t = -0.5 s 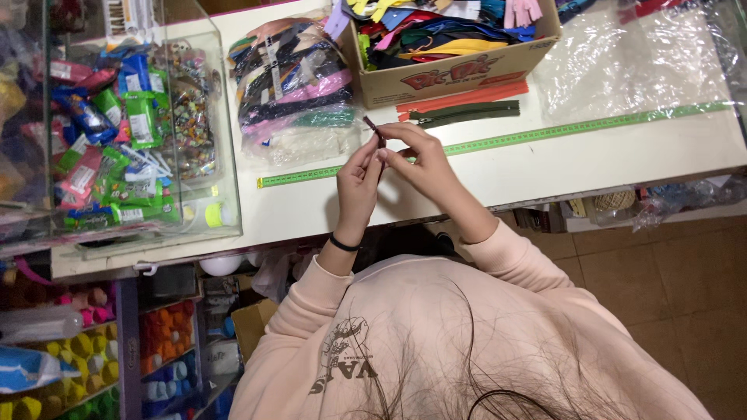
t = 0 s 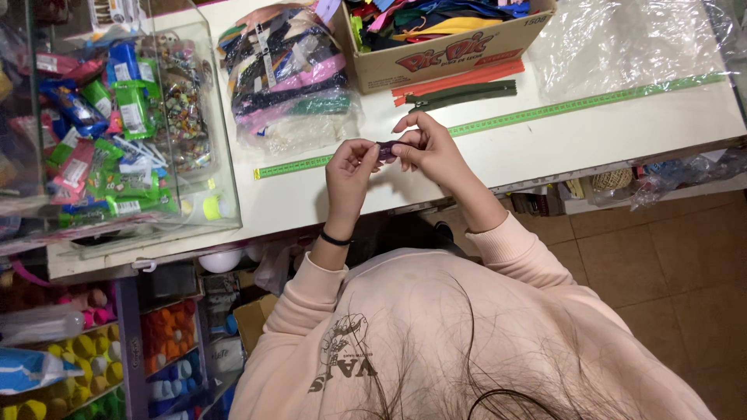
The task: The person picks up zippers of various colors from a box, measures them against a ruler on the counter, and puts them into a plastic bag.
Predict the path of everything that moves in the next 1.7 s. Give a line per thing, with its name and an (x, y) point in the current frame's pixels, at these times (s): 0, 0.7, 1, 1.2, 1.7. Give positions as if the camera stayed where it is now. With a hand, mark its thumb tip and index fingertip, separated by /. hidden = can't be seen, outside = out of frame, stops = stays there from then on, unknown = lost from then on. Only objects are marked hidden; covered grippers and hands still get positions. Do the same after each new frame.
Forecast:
dark purple zipper: (388, 149) (373, 162) (372, 169) (385, 165) (379, 166)
left hand: (375, 148)/(373, 144) (365, 160)/(367, 156) (362, 158)/(367, 171) (306, 157)/(311, 155) (373, 156)/(379, 169)
right hand: (392, 151)/(396, 129) (378, 156)/(383, 171) (372, 167)/(377, 180) (392, 158)/(394, 172) (384, 163)/(387, 179)

